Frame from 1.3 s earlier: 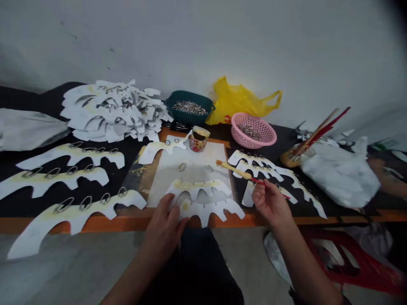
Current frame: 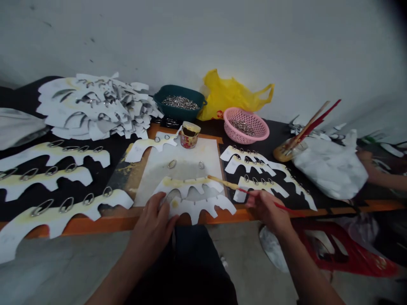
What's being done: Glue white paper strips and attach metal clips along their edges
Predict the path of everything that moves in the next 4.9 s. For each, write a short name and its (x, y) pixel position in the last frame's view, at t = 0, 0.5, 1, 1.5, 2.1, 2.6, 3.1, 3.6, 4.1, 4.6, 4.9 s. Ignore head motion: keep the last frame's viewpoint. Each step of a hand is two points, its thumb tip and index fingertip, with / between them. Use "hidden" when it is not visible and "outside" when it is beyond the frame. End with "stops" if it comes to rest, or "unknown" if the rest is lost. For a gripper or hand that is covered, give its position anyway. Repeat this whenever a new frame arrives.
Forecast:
red-handled glue brush: (254, 196) (263, 195) (257, 194) (245, 195) (241, 185) (251, 187) (255, 197) (246, 204) (257, 205) (260, 208) (234, 221)
right hand: (260, 194)/(252, 193) (262, 198)/(261, 192) (259, 195)/(257, 191) (248, 194)/(244, 194) (244, 183)/(239, 182) (246, 185)/(241, 186) (250, 195)/(245, 196) (244, 203)/(238, 204) (252, 205)/(246, 206) (263, 209)/(257, 205) (230, 221)/(222, 221)

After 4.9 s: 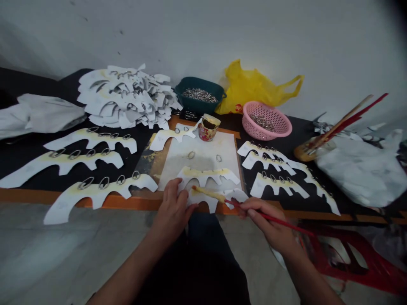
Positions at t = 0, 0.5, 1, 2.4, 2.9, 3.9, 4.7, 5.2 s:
red-handled glue brush: (254, 212) (257, 213) (277, 157) (269, 138) (266, 152) (251, 200) (292, 215) (302, 215)
left hand: (193, 203)/(188, 199) (188, 202)/(188, 201) (187, 201)/(184, 194) (209, 140)/(196, 130) (174, 168)/(176, 168) (209, 235)/(213, 219) (218, 245)/(221, 217) (217, 239)/(221, 213)
right hand: (250, 211)/(243, 211) (253, 214)/(246, 215) (284, 154)/(275, 155) (277, 131)/(271, 137) (262, 147)/(265, 148) (255, 194)/(250, 199) (280, 213)/(277, 211) (299, 219)/(294, 216)

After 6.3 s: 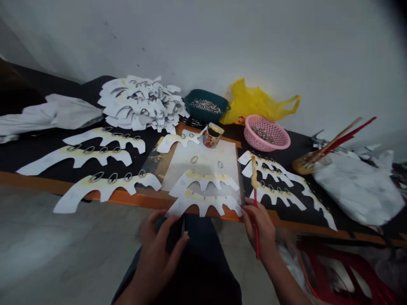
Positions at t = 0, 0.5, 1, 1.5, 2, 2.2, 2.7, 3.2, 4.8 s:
red-handled glue brush: (256, 205) (281, 179) (244, 204) (251, 210) (256, 216) (268, 215) (274, 222) (285, 229) (230, 128)
left hand: (181, 234)/(178, 219) (200, 185)/(195, 167) (194, 234)/(197, 220) (196, 237)/(199, 218) (201, 247)/(206, 218) (201, 246)/(206, 218) (200, 245)/(207, 217) (201, 245)/(206, 215) (206, 134)/(216, 117)
right hand: (245, 214)/(243, 208) (315, 181)/(277, 179) (244, 200)/(236, 203) (246, 206)/(238, 211) (252, 211)/(244, 216) (259, 210)/(250, 214) (264, 219)/(256, 221) (279, 231)/(269, 231) (225, 126)/(224, 131)

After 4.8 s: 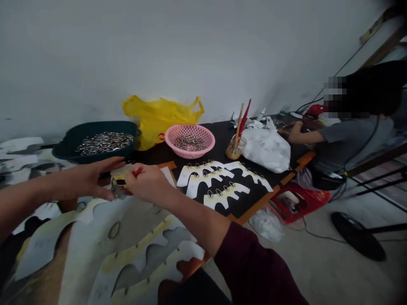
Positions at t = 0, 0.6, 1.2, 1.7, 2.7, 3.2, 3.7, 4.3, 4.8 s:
red-handled glue brush: (135, 174) (188, 177) (187, 171) (214, 175) (238, 236) (248, 236) (238, 253) (241, 250) (247, 246)
small patterned glue cup: (121, 185) (128, 180) stops
left hand: (113, 190)/(122, 156) (124, 197)/(129, 164) (97, 145)/(118, 156) (100, 182)/(93, 177) outside/(191, 284) outside/(191, 286) outside/(193, 286) outside/(190, 283) outside/(190, 285)
right hand: (125, 176)/(127, 182) (187, 168)/(184, 177) (191, 172)/(190, 174) (221, 181)/(223, 180) (242, 228)/(237, 233) (245, 227)/(241, 233) (235, 253)/(230, 251) (233, 252)/(230, 253) (243, 244)/(238, 243)

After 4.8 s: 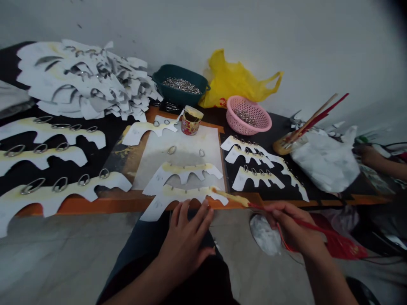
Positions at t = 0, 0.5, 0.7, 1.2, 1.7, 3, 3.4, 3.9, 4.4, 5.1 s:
red-handled glue brush: (273, 213) (265, 212) (264, 211) (271, 206) (275, 208) (251, 210) (263, 208) (264, 209) (260, 206) (246, 204)
right hand: (271, 210)/(265, 209) (262, 209)/(255, 209) (261, 209)/(255, 208) (268, 203)/(260, 204) (273, 199)/(266, 204) (246, 209)/(244, 208) (253, 207)/(250, 206) (258, 212)/(254, 211) (256, 207)/(250, 206) (241, 204)/(236, 205)

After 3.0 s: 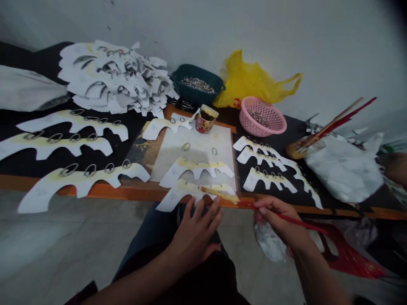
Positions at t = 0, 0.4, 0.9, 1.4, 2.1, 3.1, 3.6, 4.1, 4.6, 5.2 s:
red-handled glue brush: (264, 209) (277, 209) (278, 210) (274, 206) (260, 203) (237, 118) (234, 115) stops
right hand: (259, 209)/(257, 207) (266, 207)/(263, 206) (272, 212)/(267, 211) (269, 207)/(263, 206) (255, 203)/(249, 203) (225, 117)/(230, 116) (230, 112)/(227, 115) (235, 198)/(229, 200) (229, 211)/(219, 198) (223, 214)/(216, 203)

